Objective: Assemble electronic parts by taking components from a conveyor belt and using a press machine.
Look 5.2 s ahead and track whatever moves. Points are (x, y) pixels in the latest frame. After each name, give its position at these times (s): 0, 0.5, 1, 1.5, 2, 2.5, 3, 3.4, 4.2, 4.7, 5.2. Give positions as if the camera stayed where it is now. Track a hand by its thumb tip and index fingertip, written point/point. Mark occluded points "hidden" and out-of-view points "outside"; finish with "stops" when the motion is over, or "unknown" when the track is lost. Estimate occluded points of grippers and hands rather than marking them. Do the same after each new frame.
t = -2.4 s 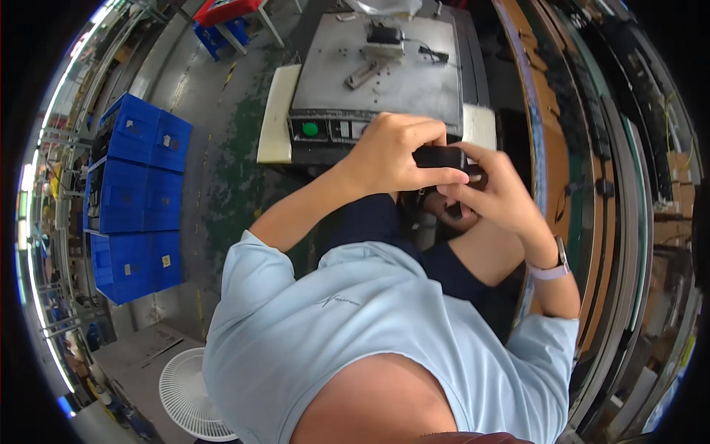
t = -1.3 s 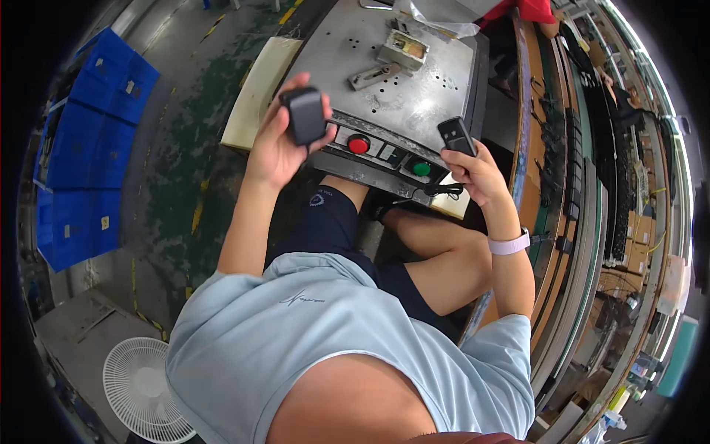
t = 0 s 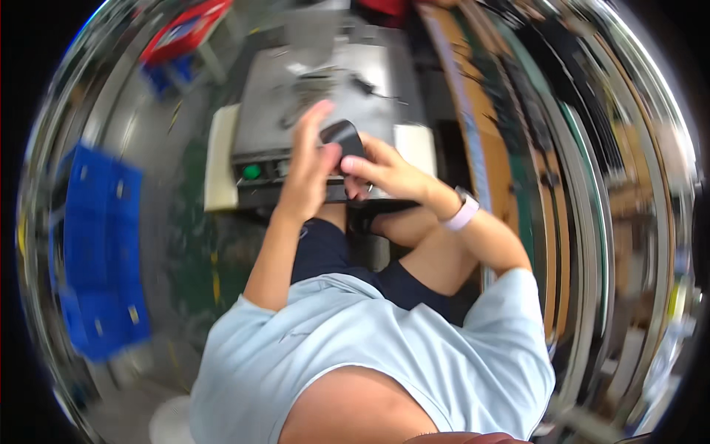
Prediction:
black power adapter: (316, 82) (316, 82) (316, 82) (261, 97) (234, 190) (380, 143) (595, 223) hidden hidden hidden hidden
black power adapter: hidden (538, 174) (579, 141) (387, 58) (315, 69) stops
black power adapter: hidden hidden hidden hidden hidden hidden hidden hidden (528, 125) (550, 134) (618, 158)
left hand: (343, 156)/(341, 119) (336, 229)/(343, 216) (296, 93)/(291, 84) (278, 107)/(274, 69) (265, 186)/(249, 174) (343, 165)/(344, 128) (345, 249)/(344, 235) (329, 247)/(328, 238) (335, 252)/(335, 243) (327, 258)/(328, 246) (406, 236)/(419, 218)
right hand: (355, 173)/(349, 147) (594, 223)/(600, 230) (565, 145)/(583, 132) (387, 71)/(391, 52) (363, 131)/(328, 90) (384, 163)/(374, 148) (599, 206)/(607, 205) (499, 59)/(510, 48) (524, 130)/(529, 117) (541, 136)/(563, 133) (580, 162)/(622, 140)

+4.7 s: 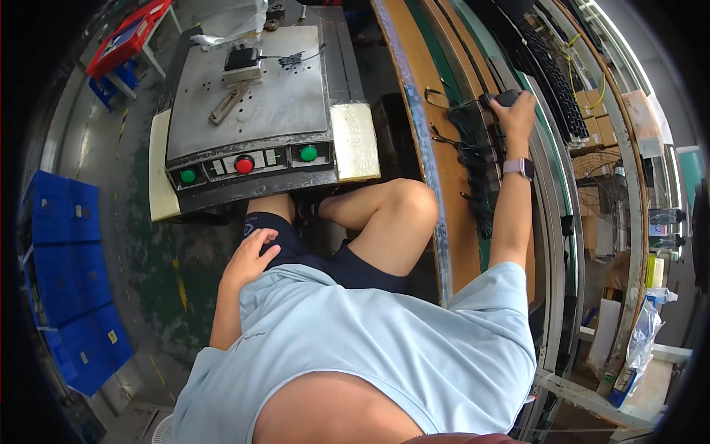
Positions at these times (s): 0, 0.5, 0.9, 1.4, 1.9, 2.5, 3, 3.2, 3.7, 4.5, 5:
black power adapter: (506, 100) (582, 123) (388, 164) (354, 199) (363, 208) (349, 217) (332, 201) (332, 217) (331, 245) (320, 234) (328, 224)
left hand: (275, 250)/(275, 238) (341, 222)/(353, 202) (426, 202)/(416, 131) (387, 254)/(368, 203) (392, 266)/(373, 205) (338, 271)/(321, 176) (350, 235)/(347, 181) (359, 255)/(349, 192) (352, 275)/(349, 215) (280, 210)/(320, 216) (312, 213)/(330, 184)
right hand: (495, 103)/(520, 99) (537, 127)/(588, 103) (384, 196)/(417, 138) (362, 227)/(392, 178) (360, 239)/(404, 195) (349, 234)/(378, 196) (360, 224)/(377, 190) (368, 236)/(384, 208) (349, 265)/(364, 229) (310, 244)/(336, 223) (315, 225)/(343, 213)

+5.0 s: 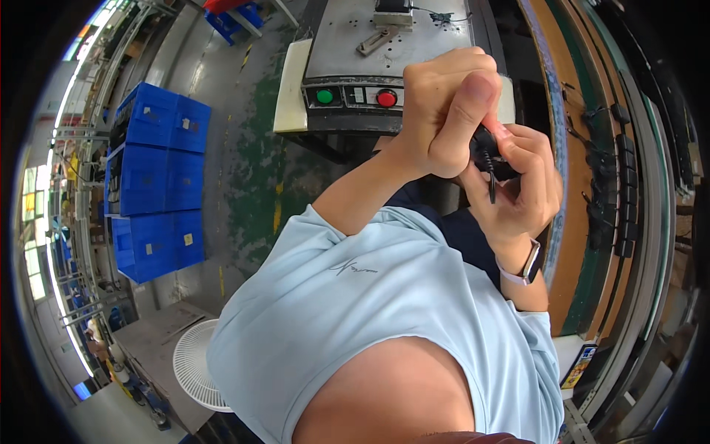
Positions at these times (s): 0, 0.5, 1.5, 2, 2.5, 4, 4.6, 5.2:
black power adapter: (393, 4) (393, 4) hidden hidden hidden hidden (388, 6) (325, 90)
black power adapter: (484, 144) (495, 133) (482, 202) (475, 222) (466, 221) (459, 171) (503, 42) (383, 8)
left hand: (488, 109)/(491, 110) (492, 170)/(506, 115) (467, 211)/(487, 184) (450, 238)/(484, 201) (448, 236)/(480, 207) (462, 205)/(469, 145) (382, 17)/(367, 2) (322, 95)/(332, 78)
right hand: (463, 151)/(496, 143) (492, 165)/(523, 117) (487, 212)/(504, 185) (478, 235)/(496, 203) (472, 234)/(491, 203) (459, 205)/(480, 160) (501, 57)/(511, 43) (401, 24)/(392, 0)

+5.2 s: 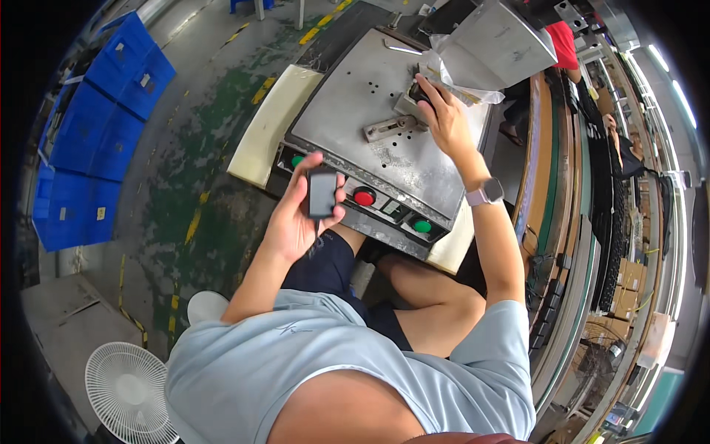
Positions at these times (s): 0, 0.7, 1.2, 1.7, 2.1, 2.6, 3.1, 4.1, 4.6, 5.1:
black power adapter: (322, 192) (437, 219) hidden hidden hidden hidden hidden hidden hidden hidden
black power adapter: (422, 94) hidden hidden (437, 98) (430, 90) (286, 202) (378, 197) (536, 410) hidden hidden
black power adapter: (537, 342) (537, 342) (537, 342) (569, 409) (561, 232) (418, 90) (431, 101) stops
black power adapter: (541, 330) (541, 330) (541, 330) hidden hidden hidden hidden (530, 349) (557, 409) (504, 369)
left hand: (310, 180)/(325, 152) (439, 220)/(455, 186) (364, 274)/(381, 258) (376, 154)/(383, 143) (415, 89)/(422, 57) (299, 193)/(298, 168) (383, 201)/(385, 167) (382, 298)/(395, 287) (455, 336)/(477, 330) (489, 345)/(513, 314)
right hand: (420, 112)/(428, 81) (432, 251)/(433, 224) (541, 363)/(547, 369) (562, 392)/(584, 397) (551, 239)/(565, 216) (417, 110)/(423, 77) (397, 235)/(412, 195) (520, 338)/(528, 347) (541, 385)/(570, 382) (479, 335)/(524, 320)

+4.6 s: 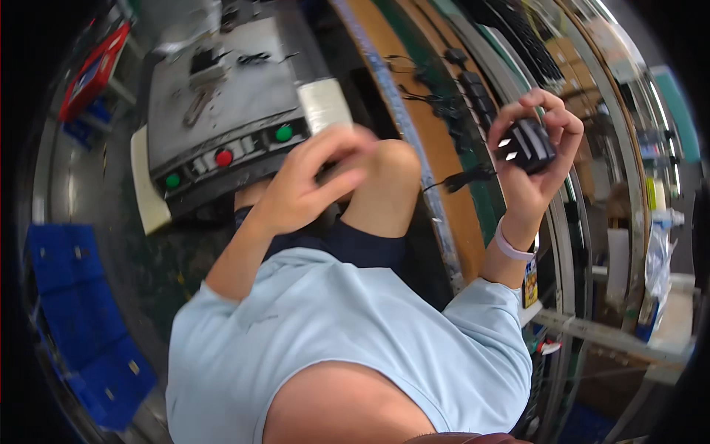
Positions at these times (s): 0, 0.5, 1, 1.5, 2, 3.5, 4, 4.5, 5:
black power adapter: (204, 61) (204, 61) (204, 61) (204, 61) (212, 59) (191, 165) (564, 136) hidden hidden
black power adapter: (528, 144) (346, 117) (294, 159) (269, 173) (333, 43) (207, 61) (207, 61) (207, 61) (198, 59)
black power adapter: (502, 139) (502, 139) (502, 139) (502, 139) (502, 139) (502, 139) (502, 139) (535, 135) (391, 8)
left hand: (349, 180)/(367, 157) (332, 147)/(326, 101) (315, 191)/(292, 122) (292, 187)/(266, 134) (207, 67)/(191, 50) (210, 159)/(198, 142) (268, 199)/(276, 184) (220, 154)/(225, 140) (212, 72)/(203, 50)
right hand: (500, 149)/(530, 115) (336, 151)/(350, 94) (315, 164)/(310, 123) (287, 178)/(271, 132) (336, 60)/(329, 48) (256, 169)/(230, 125) (548, 123)/(556, 124) (518, 138)/(538, 128) (398, 29)/(394, 3)

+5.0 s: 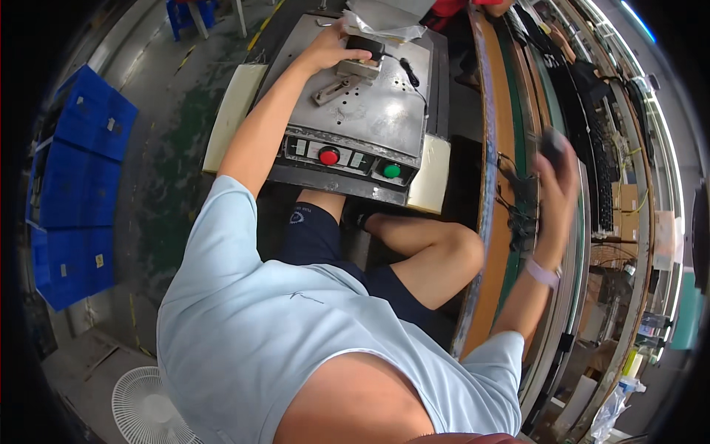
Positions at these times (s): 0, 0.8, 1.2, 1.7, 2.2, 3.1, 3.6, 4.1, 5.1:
black power adapter: (365, 48) (259, 147) (486, 143) (572, 306) hidden hidden hidden hidden hidden
black power adapter: (551, 145) (366, 53) (366, 53) (366, 53) (366, 53) (264, 168) (374, 144) (582, 272) hidden
black power adapter: (547, 254) (547, 254) (547, 254) (547, 254) (634, 262) (366, 53) hidden hidden (365, 52)
black power adapter: (547, 237) (547, 237) (547, 237) (547, 237) (547, 237) (547, 237) (547, 237) (547, 237) (503, 106)
left hand: (361, 66)/(364, 39) (280, 158)/(268, 137) (392, 169)/(397, 129) (356, 231)/(366, 220) (341, 68)/(334, 54) (278, 169)/(266, 152) (371, 149)/(369, 113) (355, 222)/(362, 211) (352, 57)/(349, 26)
right hand: (539, 158)/(549, 133) (401, 175)/(386, 121) (461, 159)/(461, 148) (555, 249)/(563, 262) (618, 254)/(643, 253) (380, 98)/(369, 59) (366, 186)/(361, 159) (583, 262)/(589, 266) (492, 117)/(500, 98)

